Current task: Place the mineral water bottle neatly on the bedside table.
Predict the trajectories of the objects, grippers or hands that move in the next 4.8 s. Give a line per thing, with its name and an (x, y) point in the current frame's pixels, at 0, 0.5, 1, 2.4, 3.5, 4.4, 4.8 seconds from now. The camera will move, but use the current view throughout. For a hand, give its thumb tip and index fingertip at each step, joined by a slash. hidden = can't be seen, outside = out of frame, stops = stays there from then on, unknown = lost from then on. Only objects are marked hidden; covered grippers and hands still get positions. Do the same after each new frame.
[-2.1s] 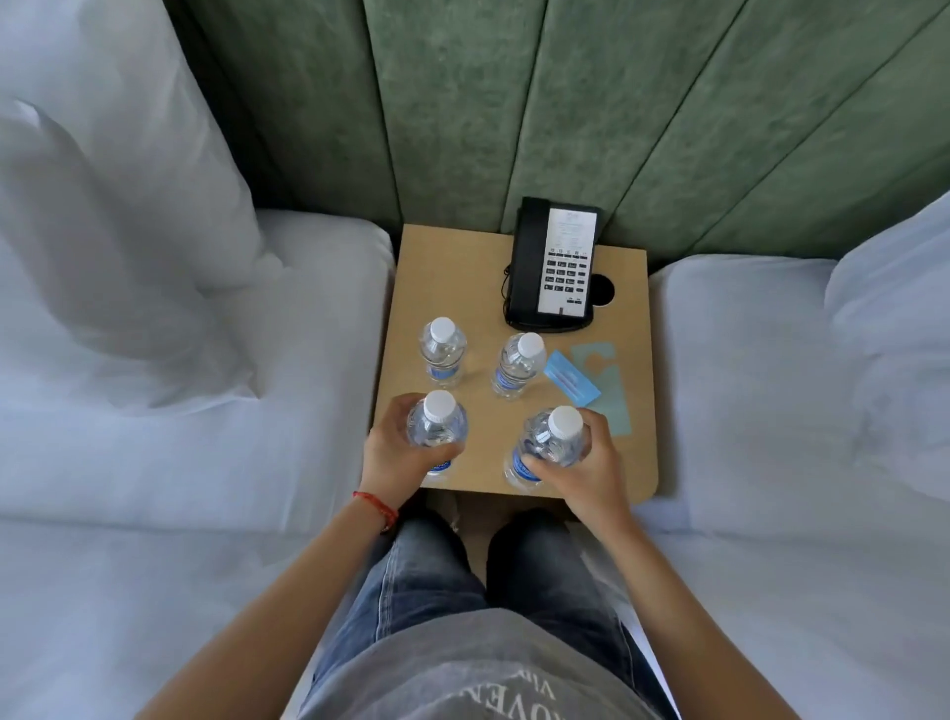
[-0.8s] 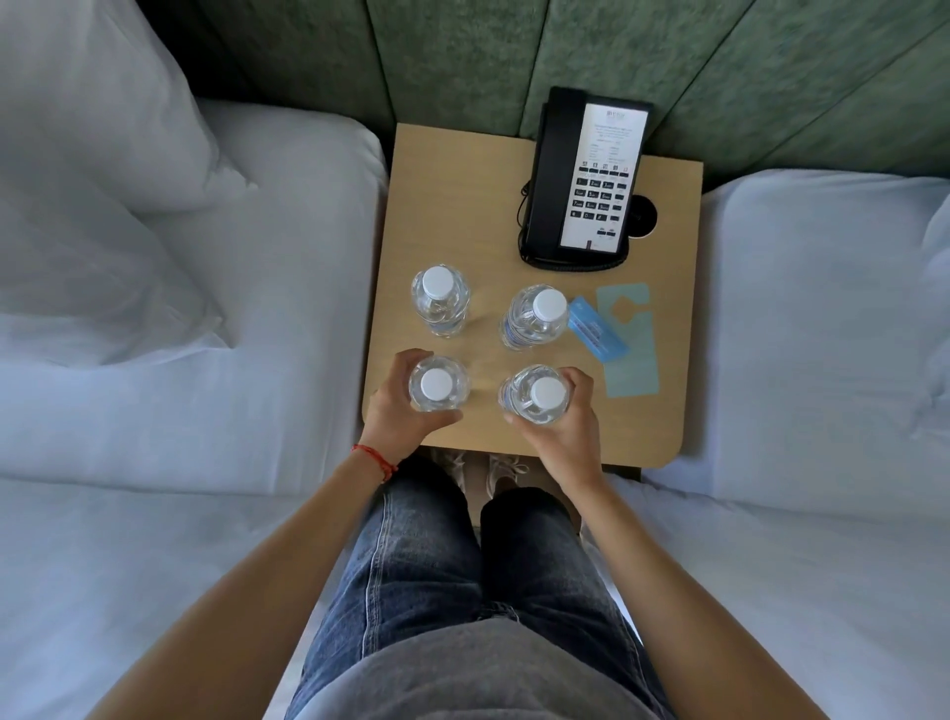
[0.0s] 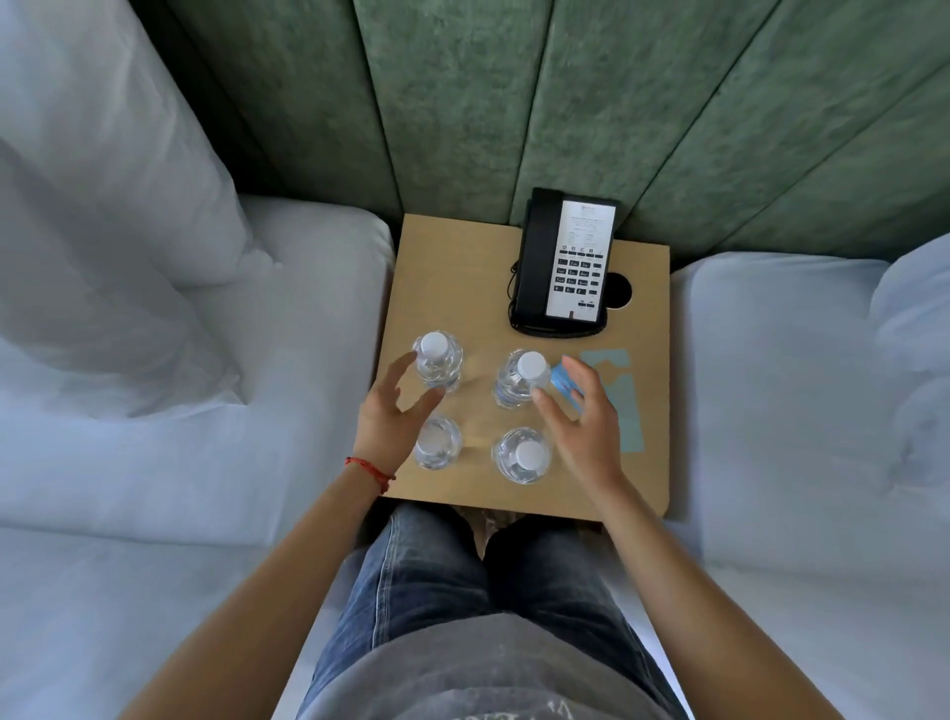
clear water bottle with white cap: (438, 362) (438, 361) (436, 320) (453, 218) (451, 218) (452, 211) (452, 210)
clear water bottle with white cap: (521, 379) (521, 376) (506, 324) (502, 221) (502, 221) (499, 213) (499, 214)
left hand: (440, 389)/(420, 355) (450, 358)/(435, 326) (441, 304)/(431, 281) (466, 205)/(448, 180) (467, 207)/(444, 178) stops
right hand: (531, 388)/(558, 358) (511, 373)/(528, 346) (497, 306)/(512, 287) (486, 203)/(505, 180) (487, 208)/(510, 188) (489, 202)/(504, 181) (490, 204)/(508, 181)

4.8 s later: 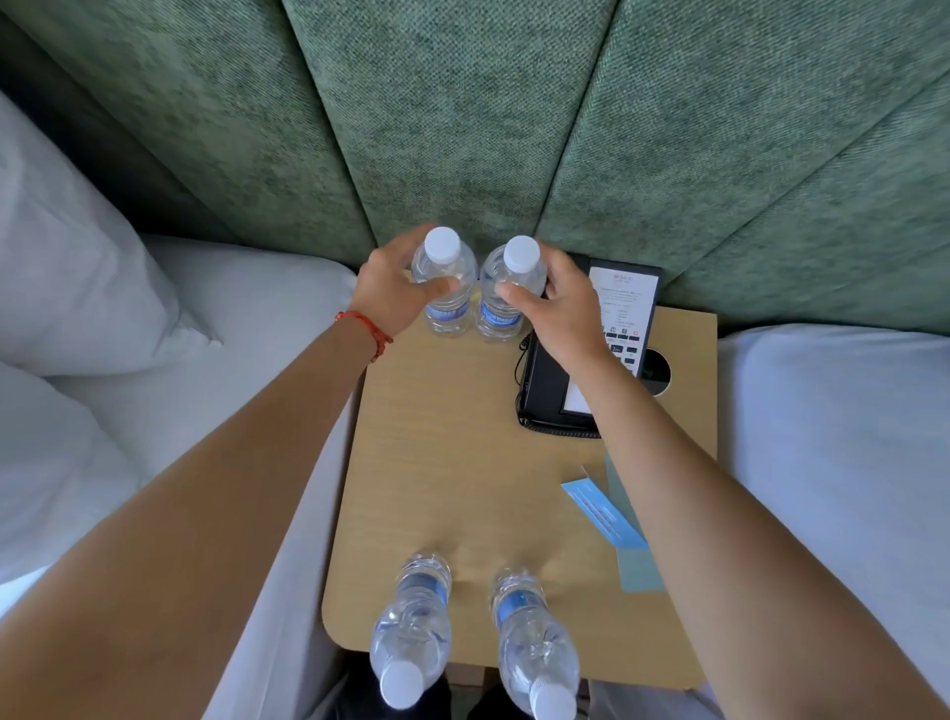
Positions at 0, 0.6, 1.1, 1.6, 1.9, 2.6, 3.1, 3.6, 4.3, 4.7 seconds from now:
clear water bottle with white cap: (414, 625) (414, 625) (414, 625) (416, 614) (409, 569) (418, 362) (429, 358) stops
clear water bottle with white cap: (533, 641) (533, 641) (533, 641) (533, 634) (520, 582) (509, 373) (499, 362) stops
left hand: (459, 287)/(436, 234) (437, 521)/(436, 483) (431, 689)/(420, 622) (427, 672)/(410, 602) (409, 584)/(389, 535) (424, 357)/(410, 320) (441, 350)/(425, 316) (441, 370)/(424, 317) (440, 371)/(427, 318) (448, 373)/(426, 316)
right hand: (498, 287)/(523, 251) (526, 513)/(534, 462) (515, 715)/(531, 630) (520, 697)/(535, 635) (508, 597)/(526, 553) (496, 365)/(514, 337) (481, 361)/(503, 324) (481, 363)/(510, 334) (480, 367)/(518, 333) (470, 374)/(514, 327)

